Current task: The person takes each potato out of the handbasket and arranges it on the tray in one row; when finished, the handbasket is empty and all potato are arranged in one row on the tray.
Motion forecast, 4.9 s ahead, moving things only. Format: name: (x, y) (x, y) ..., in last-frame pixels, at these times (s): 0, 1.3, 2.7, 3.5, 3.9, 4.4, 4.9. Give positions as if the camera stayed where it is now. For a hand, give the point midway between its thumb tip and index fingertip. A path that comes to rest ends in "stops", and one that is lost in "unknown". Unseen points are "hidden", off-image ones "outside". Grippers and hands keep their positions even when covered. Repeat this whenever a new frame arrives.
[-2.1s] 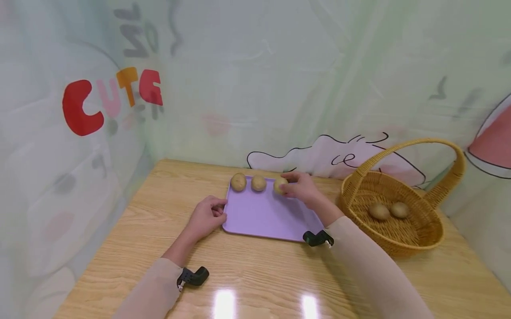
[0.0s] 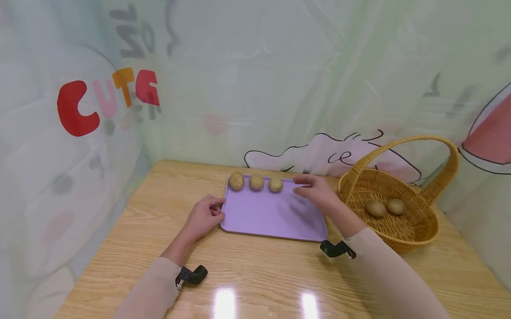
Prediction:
brown potato: (375, 208) (375, 208) (375, 207) (373, 203) (375, 197) (379, 198) (376, 205)
right hand: (305, 185) (364, 193) (382, 198) (378, 195) (384, 188) (387, 191) (384, 197)

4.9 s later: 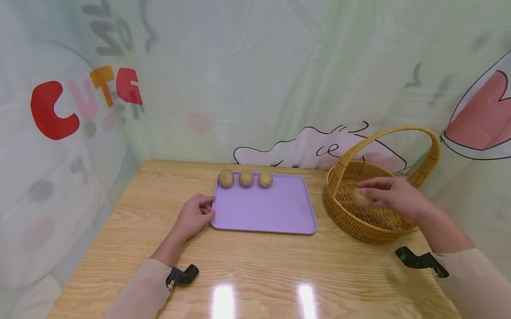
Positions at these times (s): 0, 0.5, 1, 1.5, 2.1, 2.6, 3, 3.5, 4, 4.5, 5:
brown potato: (363, 197) (348, 206) (328, 204) (301, 192) (285, 186) (283, 183) (281, 182) stops
right hand: (370, 188) (357, 199) (336, 195) (311, 185) (296, 178) (293, 176) (291, 175) (288, 175) (292, 174) (298, 179) (313, 184)

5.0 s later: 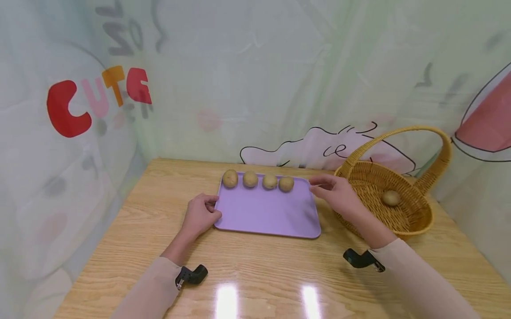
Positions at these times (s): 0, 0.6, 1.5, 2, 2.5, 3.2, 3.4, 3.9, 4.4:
brown potato: (390, 198) (390, 198) (390, 198) (390, 198) (382, 190) (376, 192) (377, 192) (377, 188) (380, 193)
right hand: (320, 185) (372, 185) unknown

